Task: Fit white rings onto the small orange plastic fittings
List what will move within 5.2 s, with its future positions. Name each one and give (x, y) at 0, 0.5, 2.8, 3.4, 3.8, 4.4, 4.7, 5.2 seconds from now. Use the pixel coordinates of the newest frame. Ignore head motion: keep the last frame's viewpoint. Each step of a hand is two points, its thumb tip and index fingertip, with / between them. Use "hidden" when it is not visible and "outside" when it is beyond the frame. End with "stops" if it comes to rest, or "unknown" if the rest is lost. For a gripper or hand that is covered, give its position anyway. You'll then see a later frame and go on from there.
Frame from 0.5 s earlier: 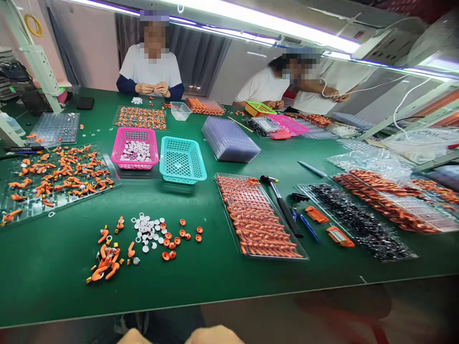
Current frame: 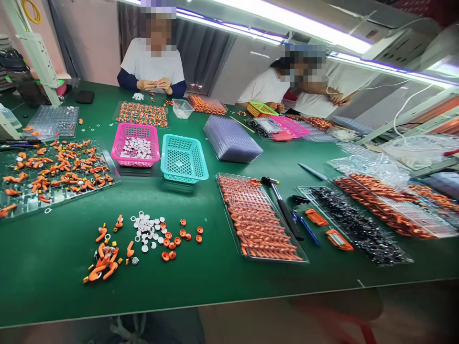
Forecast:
orange plastic fitting with cap: hidden (173, 326) hidden (255, 183) stops
orange plastic fitting: (130, 250) (130, 250) (130, 250) (134, 271) (157, 296) (169, 302) (170, 296) (169, 298)
white ring with tab: hidden hidden hidden (127, 280) (138, 298) (150, 301) (153, 296) (154, 303)

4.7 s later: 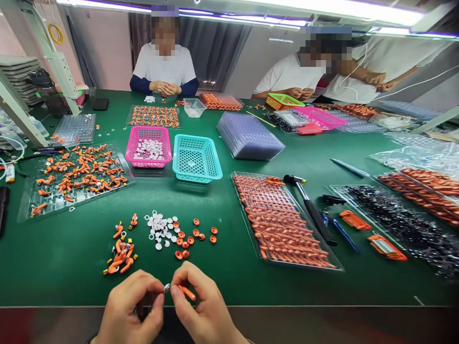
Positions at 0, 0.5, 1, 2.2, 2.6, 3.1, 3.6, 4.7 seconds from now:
orange plastic fitting: (184, 291) (184, 293) (189, 297) (196, 284) (195, 284) (203, 278) (200, 277) (195, 282)
white ring with tab: (167, 288) (168, 294) (160, 274) (109, 286) stops
round orange cap: (179, 254) (179, 254) (179, 254) (179, 282) (179, 282) (172, 272) stops
small white ring: hidden hidden hidden hidden hidden hidden (167, 260) (178, 280)
left hand: (159, 293)/(166, 301) (160, 295)/(165, 308) (154, 273)/(155, 285) (177, 286)/(177, 277) (176, 288)/(177, 279) (161, 246)/(163, 248) (165, 264)/(168, 265) (170, 281)/(181, 279)
right hand: (175, 287)/(176, 300) (166, 289)/(175, 299) (184, 292)/(185, 299) (182, 282)/(189, 290) (182, 283)/(189, 291) (189, 275)/(197, 284) (186, 276)/(192, 285) (184, 280)/(189, 289)

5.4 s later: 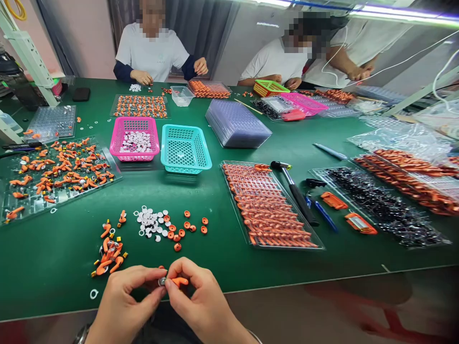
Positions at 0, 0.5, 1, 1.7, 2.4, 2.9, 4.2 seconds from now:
orange plastic fitting: (179, 281) (179, 280) (183, 288) (183, 295) (195, 274) (190, 279) (184, 286)
round orange cap: (161, 269) (161, 269) (161, 269) (161, 269) (163, 270) (168, 278) (168, 286)
small white ring: (162, 281) (164, 281) (166, 291) (165, 298) (179, 274) (174, 275) hidden
left hand: (161, 285)/(173, 276) (158, 287)/(165, 266) (156, 294)/(167, 289) (158, 303)/(165, 297) (160, 266)/(168, 263) (168, 278)/(175, 276) (164, 289)/(169, 290)
right hand: (167, 283)/(171, 290) (168, 283)/(173, 288) (169, 293)/(169, 298) (173, 300)/(173, 308) (185, 274)/(180, 279) (178, 275)/(181, 285) (172, 287)/(177, 295)

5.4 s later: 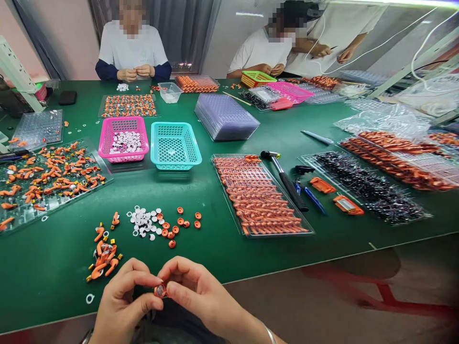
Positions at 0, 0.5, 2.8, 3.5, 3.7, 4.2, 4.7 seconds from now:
orange plastic fitting: (162, 290) (164, 304) stops
round orange cap: (160, 290) (163, 304) hidden hidden hidden hidden hidden
left hand: (165, 296)/(162, 287) (169, 312)/(172, 296) unknown
right hand: (166, 287)/(161, 284) (167, 310)/(167, 277) (162, 322)/(170, 299) (167, 322)/(173, 288) (169, 319)/(174, 290) (165, 322)/(175, 293) (162, 325)/(171, 297)

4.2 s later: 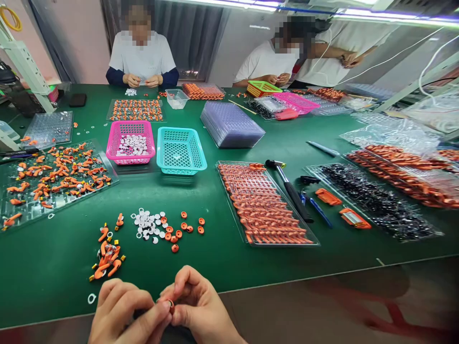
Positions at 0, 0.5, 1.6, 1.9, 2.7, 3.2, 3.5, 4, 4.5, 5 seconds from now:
orange plastic fitting: (171, 306) (169, 308) (166, 307) (167, 305) (166, 295) (166, 295) (166, 296) (169, 304) (164, 292) (168, 293)
round orange cap: hidden hidden (159, 295) (160, 283) (162, 283) (162, 284) (163, 287) (171, 306) hidden hidden
right hand: (169, 324)/(178, 296) (166, 327)/(175, 299) (171, 308)/(162, 294) (170, 304)/(167, 291) (158, 321)/(169, 290) (157, 314)/(169, 295) (159, 309)/(168, 296) (181, 289)/(171, 292) (171, 297)/(164, 292) (173, 298)/(170, 294)

